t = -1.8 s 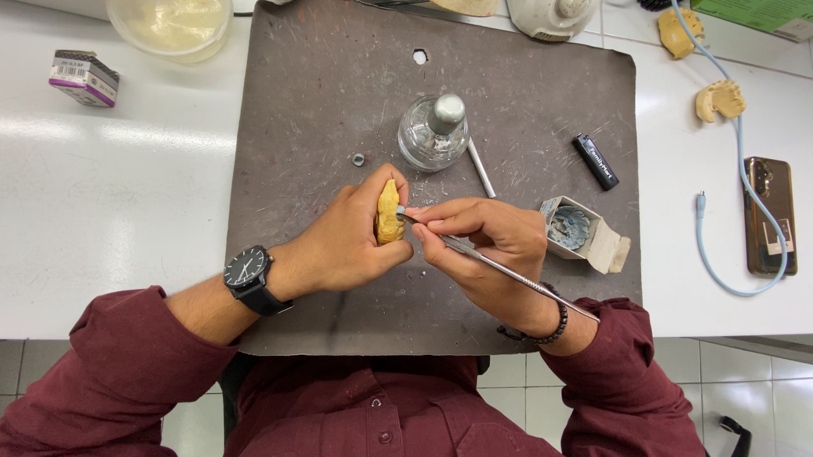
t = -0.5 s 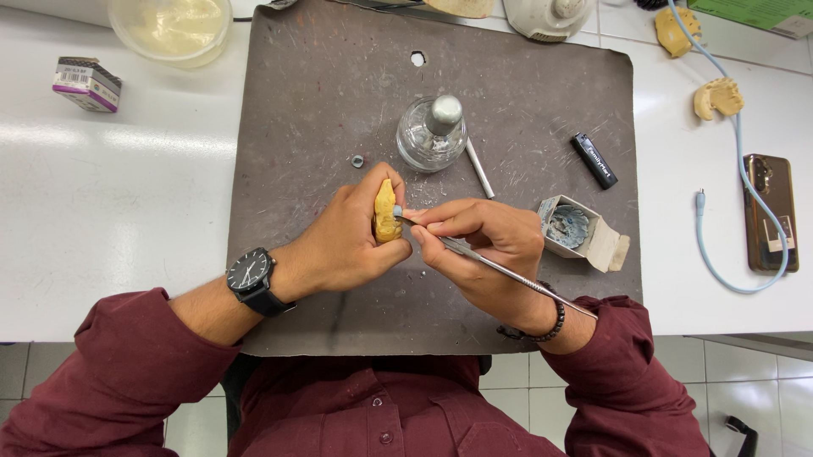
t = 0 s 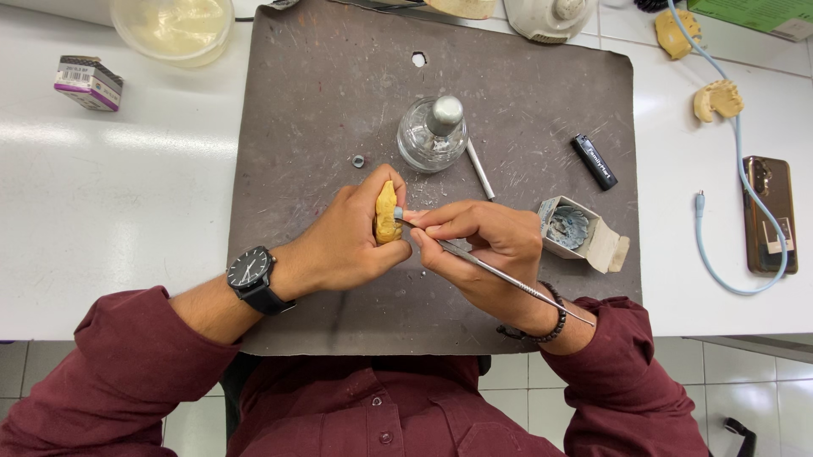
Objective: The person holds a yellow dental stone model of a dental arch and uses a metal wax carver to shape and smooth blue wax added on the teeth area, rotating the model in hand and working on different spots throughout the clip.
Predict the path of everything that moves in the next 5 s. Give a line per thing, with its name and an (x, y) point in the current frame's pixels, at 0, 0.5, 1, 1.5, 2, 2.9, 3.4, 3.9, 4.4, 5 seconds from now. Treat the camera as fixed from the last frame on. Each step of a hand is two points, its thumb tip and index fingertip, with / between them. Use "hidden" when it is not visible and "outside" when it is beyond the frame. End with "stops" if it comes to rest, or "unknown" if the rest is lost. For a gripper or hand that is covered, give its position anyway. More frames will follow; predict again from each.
yellow dental stone model with blue wax: (387, 213) (388, 214) (384, 211) (387, 215) (382, 216) (391, 219) (389, 220) (387, 222) (385, 227) (387, 230)
metal wax carver: (495, 270) (496, 273) (555, 268) (569, 259) (518, 245) (518, 258) (506, 271) (502, 273) (498, 278) (515, 273)
left hand: (408, 241)/(398, 210) (404, 241)/(400, 205) (386, 250)/(419, 203) (391, 242)/(418, 194) (394, 258)/(415, 214) (416, 237)/(406, 195) (418, 237)/(405, 197) (409, 249)/(410, 206) (405, 251)/(412, 214) (404, 261)/(415, 222)
right hand: (417, 233)/(433, 235) (416, 234)/(431, 233) (477, 218)/(467, 213) (516, 203)/(456, 219) (433, 226)/(435, 208) (425, 234)/(439, 227) (416, 237)/(431, 230) (415, 243)/(431, 235) (410, 246)/(429, 242) (421, 248)/(440, 243)

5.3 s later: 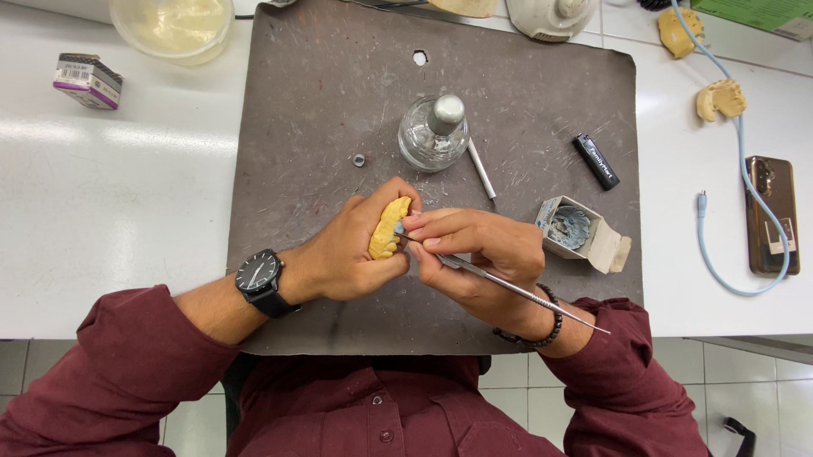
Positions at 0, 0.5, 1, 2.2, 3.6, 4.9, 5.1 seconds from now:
metal wax carver: (503, 283) (505, 275) (505, 279) (528, 254) (505, 280) (595, 254) (546, 244)
left hand: (407, 255)/(415, 216) (406, 256)/(413, 214) (408, 253)/(411, 212) (396, 239)/(421, 210) (401, 246)/(417, 205) (408, 246)/(442, 232) (432, 247)/(451, 218)
right hand: (415, 250)/(433, 244) (414, 252)/(431, 244) (413, 255)/(428, 247) (481, 232)/(457, 221) (420, 248)/(441, 245) (553, 207)/(480, 216) (482, 207)/(468, 205)

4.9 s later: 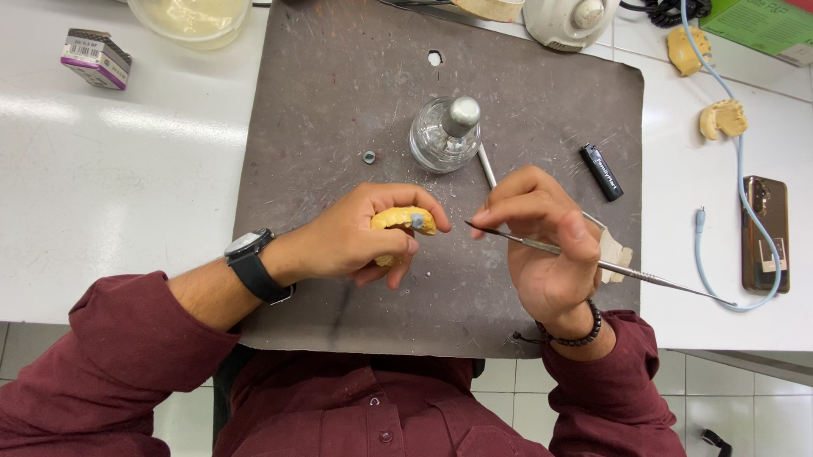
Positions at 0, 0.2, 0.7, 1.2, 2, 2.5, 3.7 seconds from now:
yellow dental stone model with blue wax: (403, 221) (408, 221) (393, 196) (390, 225) (387, 225) (387, 221) (392, 227)
metal wax carver: (601, 264) (551, 251) (542, 235) (522, 263) (521, 263) (522, 266) (531, 255)
left hand: (412, 246)/(446, 234) (437, 248)/(456, 220) (433, 229)/(443, 189) (423, 258)/(415, 241) (421, 257)/(413, 242) (421, 251)/(417, 236) (418, 262)/(410, 246)
right hand: (562, 215)/(488, 220) (490, 211)/(476, 209) (456, 219)/(468, 206) (435, 242)/(454, 238) (435, 249)/(452, 245) stops

